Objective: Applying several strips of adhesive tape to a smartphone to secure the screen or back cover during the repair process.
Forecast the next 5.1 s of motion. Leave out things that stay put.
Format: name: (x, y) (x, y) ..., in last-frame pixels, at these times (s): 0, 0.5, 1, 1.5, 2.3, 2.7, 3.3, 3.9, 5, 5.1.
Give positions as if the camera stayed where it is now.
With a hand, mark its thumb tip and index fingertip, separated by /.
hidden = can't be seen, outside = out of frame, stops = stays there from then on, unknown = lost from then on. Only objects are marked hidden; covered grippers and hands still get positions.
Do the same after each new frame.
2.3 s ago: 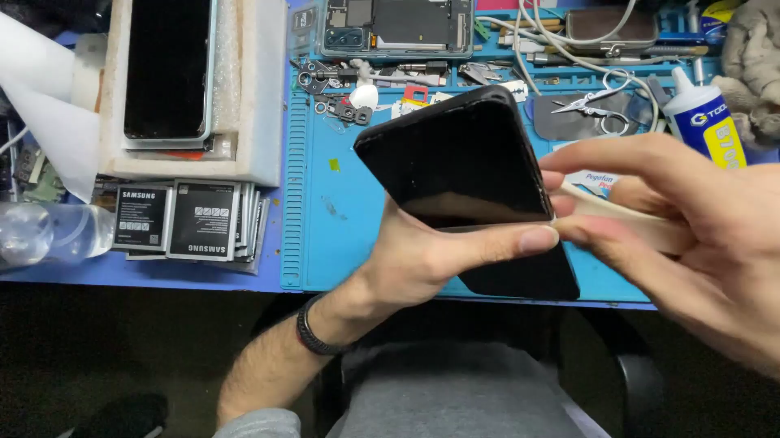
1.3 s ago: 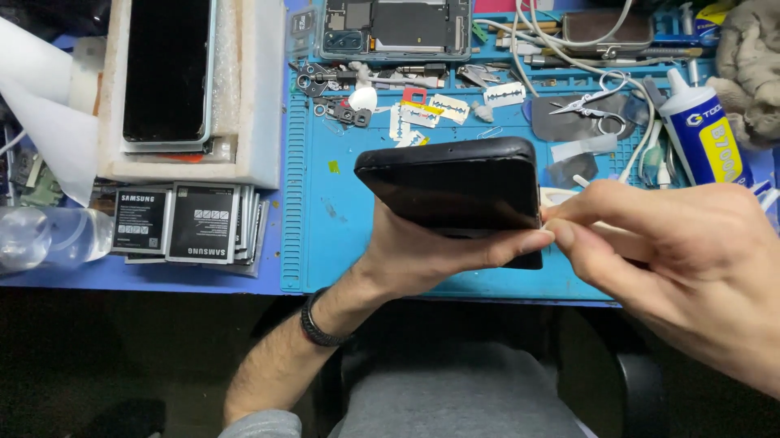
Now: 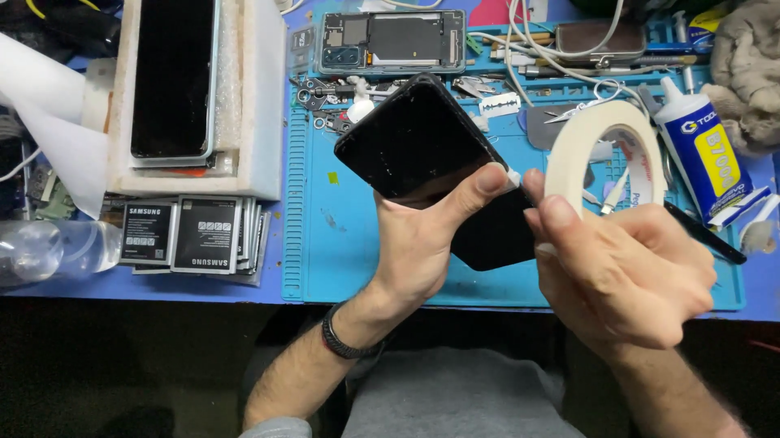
dark blue smartphone: (441, 174) (457, 204) (446, 207) (453, 166) (518, 104) (501, 89) (486, 98) (462, 129) (473, 136) (463, 133)
roll of masking tape: (606, 170) (562, 215) (577, 228) (561, 210) (590, 171) (592, 172) (586, 171) (549, 181) (678, 135) (629, 170)
left hand: (500, 170)/(482, 172) (446, 214)/(458, 169) (403, 202)/(461, 85) (482, 137)/(433, 94) (482, 202)/(452, 111) (463, 180)/(439, 87) (458, 172)/(425, 71) (504, 189)/(501, 174) (465, 156)/(434, 72) (462, 167)/(396, 78)
right hand: (537, 195)/(556, 203) (536, 224)/(580, 166) (565, 254)/(611, 162) (507, 260)/(592, 122) (567, 160)/(609, 105) (541, 187)/(599, 80) (520, 205)/(604, 110) (479, 250)/(490, 156) (679, 142)/(651, 133) (653, 168)/(617, 171)

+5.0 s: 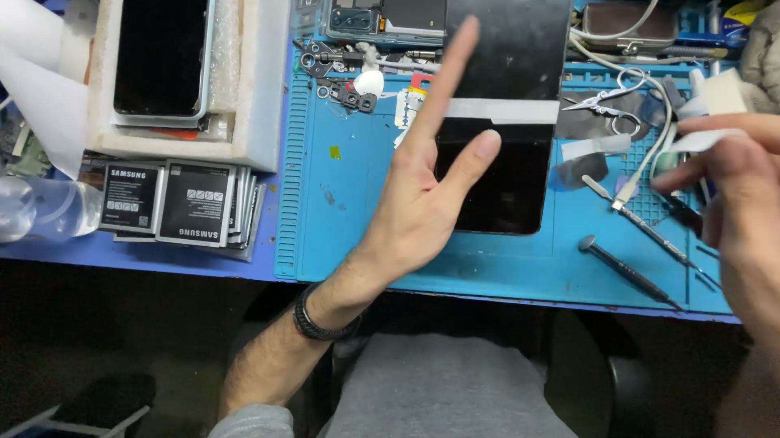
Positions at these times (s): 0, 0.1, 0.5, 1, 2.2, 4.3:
dark blue smartphone: (505, 112) (492, 108) (525, 109) (526, 115) (532, 113) (545, 108)
roll of masking tape: (721, 128) (661, 163) (619, 224) (633, 224) (631, 219) (622, 217)
left hand: (495, 133)/(468, 34) (487, 146)/(422, 40) (523, 162)/(497, 75) (521, 158)/(495, 73) (538, 203)/(486, 77) (542, 256)/(535, 63)
right hand: (723, 135)/(690, 124) (691, 162)/(647, 163) (570, 205)/(560, 246) (570, 218)/(572, 257) (565, 209)/(577, 251) (574, 239)/(584, 252)

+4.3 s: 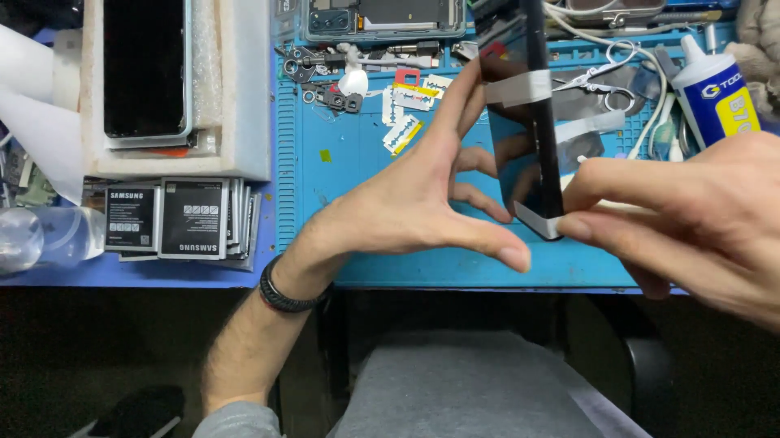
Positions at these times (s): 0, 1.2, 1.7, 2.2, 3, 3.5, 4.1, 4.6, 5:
dark blue smartphone: (522, 97) (503, 79) (471, 105) (441, 132) (449, 129) (428, 119) (460, 102) (505, 109) (486, 92)
roll of masking tape: (615, 201) (621, 179) (650, 215) (643, 169) (649, 163) (628, 195) (628, 191) (611, 190) (623, 162)
left hand: (531, 248)/(510, 52) (559, 231)/(544, 90) (544, 254)/(541, 135) (526, 292)/(554, 170) (539, 246)/(558, 143) (537, 230)/(527, 105) (535, 244)/(483, 129) (541, 247)/(486, 60) (540, 229)/(479, 62)
right hand: (567, 227)/(580, 239) (590, 226)/(572, 227) (604, 234)/(580, 231) (596, 197)/(587, 201) (583, 185)/(567, 169) (570, 215)/(547, 200) (576, 221)/(569, 220) (544, 231)/(567, 233) (554, 215)/(565, 206)

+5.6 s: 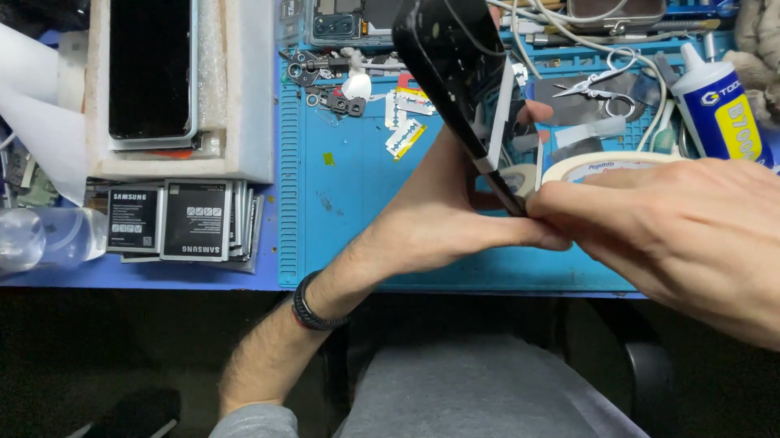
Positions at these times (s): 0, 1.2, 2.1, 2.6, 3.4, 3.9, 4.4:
dark blue smartphone: (481, 100) (434, 142) (439, 107) (407, 104) (376, 104) (377, 100) (340, 156)
roll of masking tape: (615, 183) (646, 153) (641, 166) (627, 142) (620, 127) (622, 162) (742, 169)
left hand: (562, 242)/(545, 113) (530, 284)/(504, 90) (540, 196)/(527, 124) (531, 169)/(516, 106) (502, 164)/(471, 101) (519, 185)/(503, 118) (482, 217)/(433, 116)
right hand: (575, 232)/(566, 226) (574, 211)/(581, 201) (576, 193)/(564, 178) (570, 157)/(561, 158) (531, 138)/(553, 149) (571, 157)/(552, 160) (677, 166)/(692, 108)

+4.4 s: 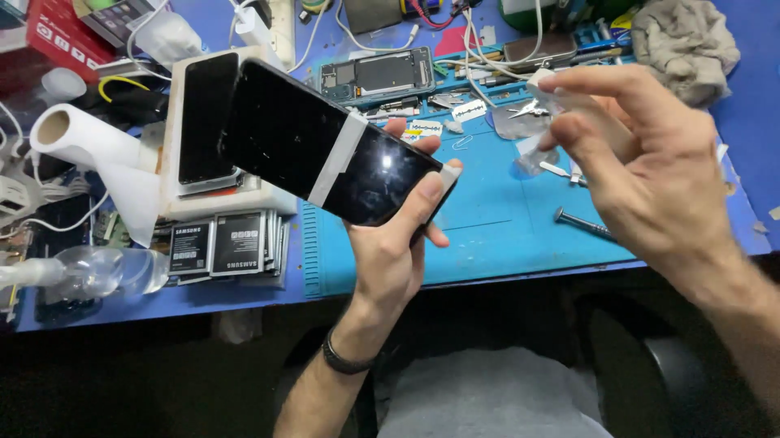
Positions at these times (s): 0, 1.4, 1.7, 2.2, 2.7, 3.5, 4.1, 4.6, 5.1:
dark blue smartphone: (338, 155) (436, 134) (439, 145) (422, 158) (424, 165) (433, 201) (419, 199) (427, 185) (450, 156)
roll of masking tape: (585, 116) (550, 165) (552, 162) (535, 171) (518, 190) (493, 181) (507, 178) (556, 131) (520, 96)
left hand: (437, 181)/(398, 126) (520, 181)/(500, 146) (504, 227)/(487, 198) (466, 236)/(436, 199) (404, 138)/(386, 104) (456, 186)/(464, 167) (451, 182)/(449, 182) (445, 155)/(375, 87) (468, 151)/(416, 87)
right hand: (547, 122)/(546, 87) (521, 195)/(530, 138) (527, 187)/(544, 133) (509, 201)/(513, 141) (495, 220)/(494, 164) (454, 252)/(441, 175) (465, 221)/(453, 171) (537, 137)/(519, 132) (490, 127)/(516, 75)

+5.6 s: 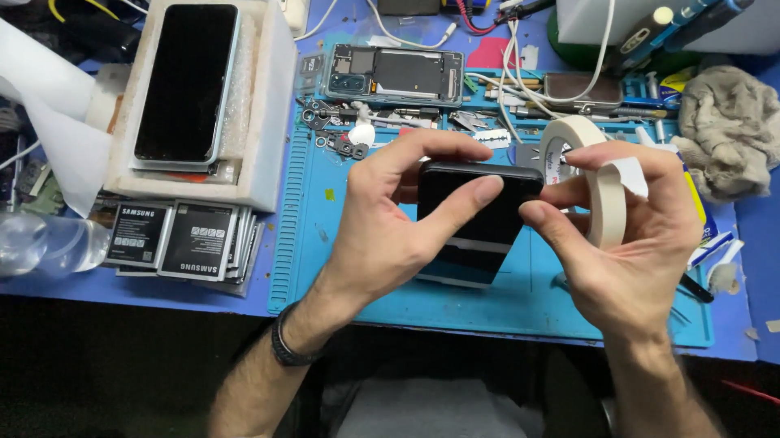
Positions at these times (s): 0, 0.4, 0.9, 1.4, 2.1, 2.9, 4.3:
dark blue smartphone: (475, 221) (479, 226) (473, 245) (461, 255) (470, 264) (472, 267) (469, 289)
roll of masking tape: (583, 183) (589, 188) (593, 188) (563, 213) (556, 203) (557, 204) (605, 228)
left hand: (488, 182)/(484, 164) (498, 187)/(494, 175) (497, 196)/(458, 105) (478, 199)/(464, 133) (504, 196)/(488, 177) (498, 190)/(491, 183) (486, 199)/(478, 196)
right hand: (526, 201)/(586, 164) (528, 211)/(587, 172) (536, 208)/(568, 154) (543, 187)/(525, 216) (515, 191)/(538, 243) (514, 196)/(535, 243) (553, 219)/(537, 232)

